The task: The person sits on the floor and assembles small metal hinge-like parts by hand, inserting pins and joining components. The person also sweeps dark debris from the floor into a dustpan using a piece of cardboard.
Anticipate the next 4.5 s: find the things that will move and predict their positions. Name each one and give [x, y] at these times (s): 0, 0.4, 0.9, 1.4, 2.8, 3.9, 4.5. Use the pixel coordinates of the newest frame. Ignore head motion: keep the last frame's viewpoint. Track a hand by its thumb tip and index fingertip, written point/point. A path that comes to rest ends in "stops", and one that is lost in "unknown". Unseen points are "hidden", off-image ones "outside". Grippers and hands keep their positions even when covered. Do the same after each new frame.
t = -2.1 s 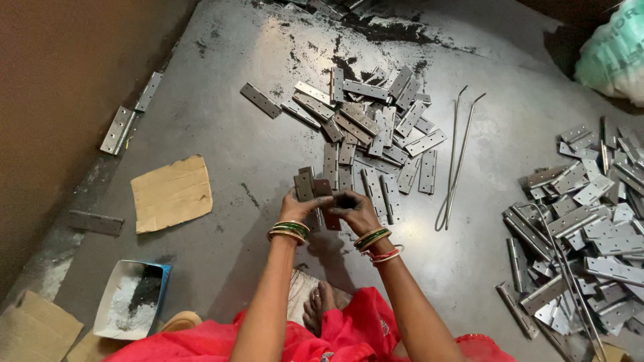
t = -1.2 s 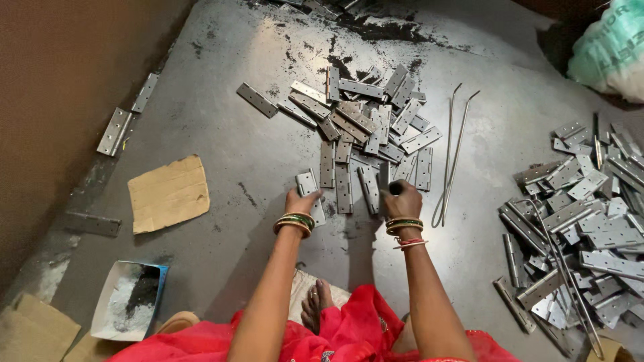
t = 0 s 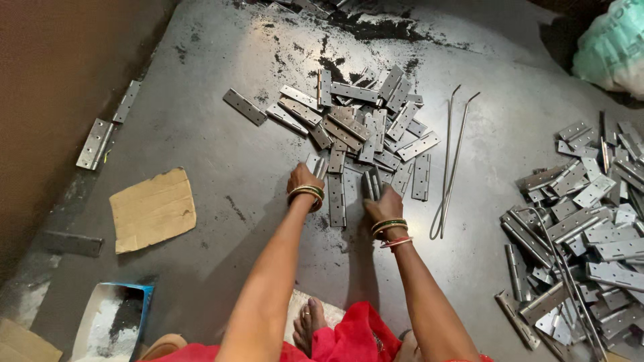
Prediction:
long metal wire tongs: [451, 163] [451, 163] [451, 163] [451, 163] [451, 163] [456, 116] [390, 137]
bunch of steel hinges: [316, 168] [337, 185] [349, 187] [359, 193] outside hidden hidden
left hand: [319, 183]/[306, 172] [334, 193]/[315, 183] [348, 198]/[333, 175] [349, 207]/[351, 188] [328, 224]/[326, 216] [304, 215]/[308, 220] [309, 209]/[313, 214]
right hand: [368, 203]/[379, 195] [339, 203]/[355, 193] [355, 204]/[364, 179] [365, 216]/[365, 188] outside [445, 156]/[452, 155] [386, 190]/[396, 166]

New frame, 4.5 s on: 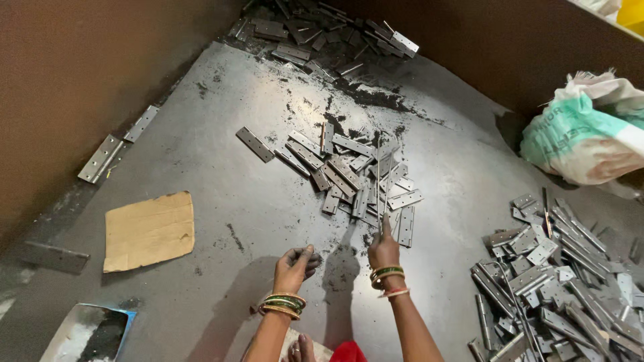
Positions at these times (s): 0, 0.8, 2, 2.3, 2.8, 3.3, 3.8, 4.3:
long metal wire tongs: [382, 189] [398, 183] [356, 162] [362, 191] [360, 183] [378, 190] [356, 171] [317, 161]
loose pile of steel hinges: [350, 176] [344, 187] [336, 180] [338, 179] [338, 182] stops
left hand: [309, 248]/[311, 254] [311, 242]/[314, 246] stops
right hand: [378, 236]/[387, 215] [397, 206]/[405, 189] [366, 189]/[366, 178] [383, 230]/[380, 211] [372, 213]/[372, 196] [399, 230]/[398, 211] [372, 204]/[370, 191] [326, 188]/[327, 173]

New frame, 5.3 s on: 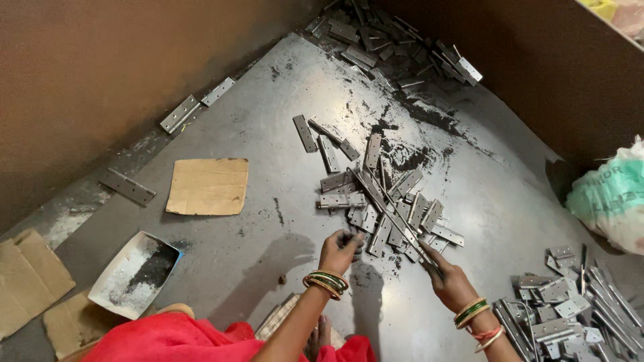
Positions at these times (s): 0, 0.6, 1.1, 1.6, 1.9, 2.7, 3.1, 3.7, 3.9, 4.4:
long metal wire tongs: [397, 221] [338, 165] [386, 216] [400, 196] [385, 193] [397, 226] [418, 194] [440, 205] [438, 213] [413, 241]
loose pile of steel hinges: [382, 199] [387, 195] [387, 200] [386, 199] [380, 197] [371, 206] [367, 201] [369, 203] [369, 204] [367, 209]
left hand: [361, 234]/[359, 242] [349, 233]/[348, 238] [355, 231]/[354, 238] [358, 233]/[357, 238] [358, 234]/[356, 240] [352, 232]/[345, 235] [353, 228]/[333, 226] [354, 231]/[351, 235] stops
right hand: [424, 264]/[420, 238] [353, 193]/[345, 172] [403, 258]/[401, 235] [398, 213]/[407, 197] [394, 227]/[393, 205] [420, 277]/[420, 250] [420, 225]/[427, 207] [444, 247]/[454, 229] [437, 249]/[448, 227] [428, 299]/[432, 269]

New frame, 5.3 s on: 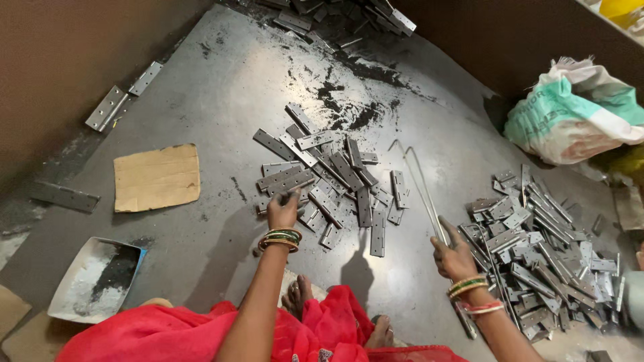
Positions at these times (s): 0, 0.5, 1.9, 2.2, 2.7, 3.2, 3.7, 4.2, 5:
long metal wire tongs: [426, 201] [432, 215] [418, 216] stops
bunch of steel hinges: hidden hidden [335, 226] [330, 219] [328, 213] [344, 201] [338, 219] [339, 220] [402, 234]
left hand: [298, 190]/[296, 196] [281, 210]/[280, 192] [291, 216]/[284, 200] [294, 212]/[284, 203] [287, 182]/[287, 177] [332, 209]/[326, 184] [328, 220]/[331, 207] [332, 231]/[336, 209] [378, 237]/[371, 213]
right hand: [432, 241]/[439, 220] [406, 249]/[419, 232] [330, 228]/[338, 223] [324, 234]/[345, 218] [319, 229]/[339, 220] [334, 221]/[353, 204] [337, 232]/[347, 213] [336, 238]/[351, 209] [406, 237]/[403, 235]

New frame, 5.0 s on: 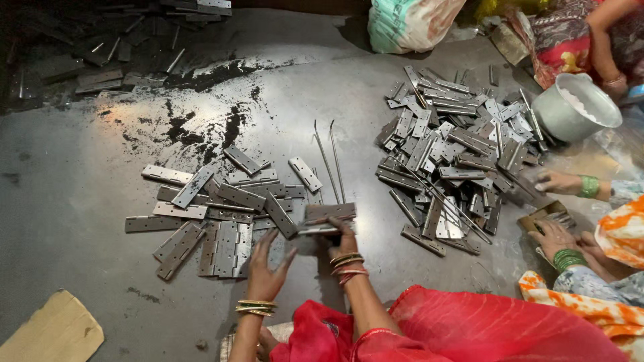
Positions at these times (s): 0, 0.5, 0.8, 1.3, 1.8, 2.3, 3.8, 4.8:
bunch of steel hinges: [328, 218] [458, 147] hidden hidden hidden hidden hidden hidden
bunch of steel hinges: hidden hidden hidden hidden [236, 203] [235, 212] [224, 251] [227, 244]
left hand: [294, 252]/[275, 231] [241, 249]/[233, 245] [233, 248]/[225, 247] [244, 262]/[203, 249] [238, 267]/[188, 252] [236, 267]/[206, 264] [225, 262]/[214, 248] [228, 254]/[222, 245]
right hand: [333, 219]/[331, 217] [482, 145]/[480, 150] [471, 169]/[480, 172] [260, 199]/[264, 183] [249, 221]/[248, 193] [246, 235]/[257, 204] [246, 255]/[219, 235] [238, 247]/[220, 228]

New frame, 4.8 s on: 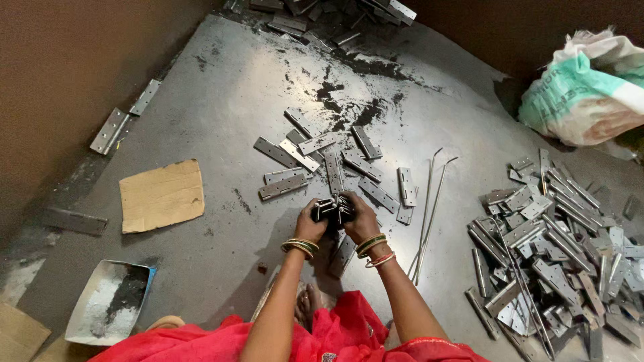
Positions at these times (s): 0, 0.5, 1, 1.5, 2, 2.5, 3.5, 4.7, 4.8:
bunch of steel hinges: [333, 209] [323, 202] [375, 233] [508, 242] [568, 237] hidden hidden hidden hidden
bunch of steel hinges: hidden hidden hidden hidden hidden [301, 178] [342, 210] [565, 239] [587, 243]
left hand: [326, 218]/[325, 208] [315, 207]/[318, 207] [395, 238]/[368, 213] [368, 245]/[357, 221] [334, 229]/[327, 215] [297, 191]/[291, 171] [333, 218]/[331, 198] [302, 193]/[294, 186] [300, 191]/[293, 182]
right hand: [342, 216]/[340, 193] [328, 215]/[331, 202] [382, 238]/[362, 228] [523, 238]/[515, 240] [573, 222]/[581, 230] [412, 194]/[426, 196] [350, 215]/[348, 196] [579, 233]/[566, 232] [577, 231]/[571, 233]

